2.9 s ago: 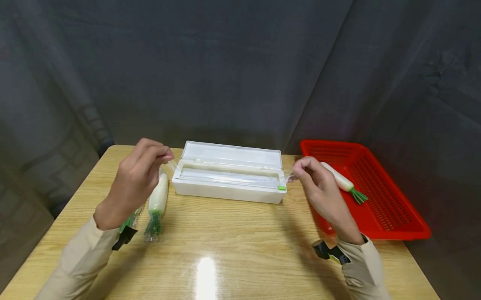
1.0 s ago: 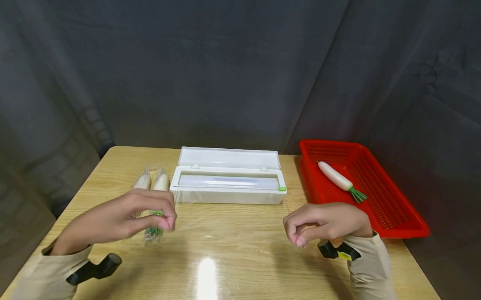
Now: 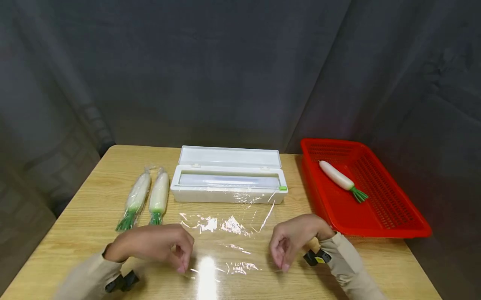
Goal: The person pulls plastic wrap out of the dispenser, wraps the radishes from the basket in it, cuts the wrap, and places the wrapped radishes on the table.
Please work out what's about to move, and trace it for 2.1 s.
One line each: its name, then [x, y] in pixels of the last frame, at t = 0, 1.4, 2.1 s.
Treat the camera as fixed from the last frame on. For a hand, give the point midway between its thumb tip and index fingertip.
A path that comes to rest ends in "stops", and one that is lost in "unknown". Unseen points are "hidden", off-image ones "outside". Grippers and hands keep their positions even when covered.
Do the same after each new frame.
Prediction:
left hand: [184, 280] [179, 187] [181, 185]
right hand: [287, 273] [284, 193] [289, 179]

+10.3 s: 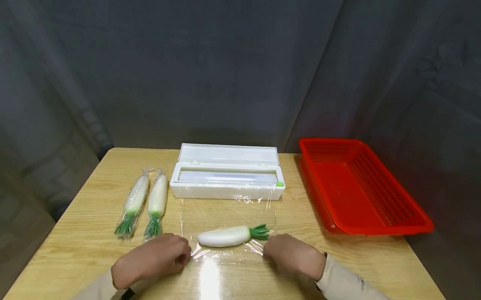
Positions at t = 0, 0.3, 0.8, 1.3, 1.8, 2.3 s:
left hand: [181, 266] [185, 253] [186, 233] [187, 231] [186, 231] [213, 214]
right hand: [281, 264] [281, 247] [278, 226] [272, 219] [282, 192] [280, 184]

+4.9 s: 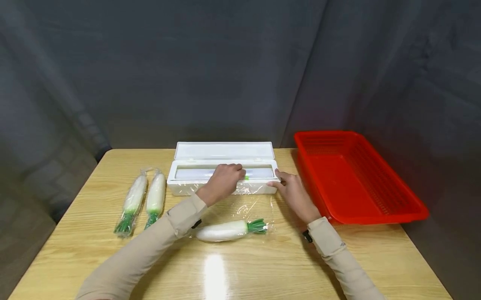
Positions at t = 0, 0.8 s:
green sliding cutter of the dispenser: [246, 178] [230, 178]
left hand: [241, 177] [228, 180]

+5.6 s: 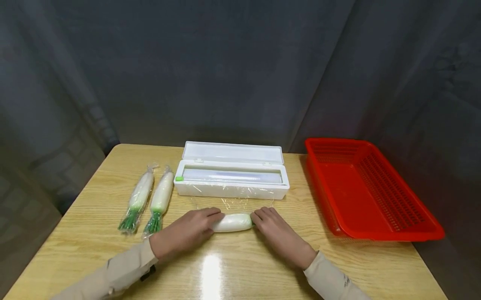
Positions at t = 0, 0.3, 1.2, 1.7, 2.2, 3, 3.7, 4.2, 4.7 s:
white radish with green leaves: [234, 223] [235, 226] [237, 225] [233, 222] [239, 219] [240, 218] [242, 211] [241, 213] [240, 216]
left hand: [220, 226] [222, 225] [228, 226] [229, 223] [230, 216] [235, 213] [236, 206] [223, 211] [211, 213]
right hand: [259, 225] [257, 234] [254, 230] [245, 228] [247, 231] [252, 221] [255, 219] [265, 227] [274, 229]

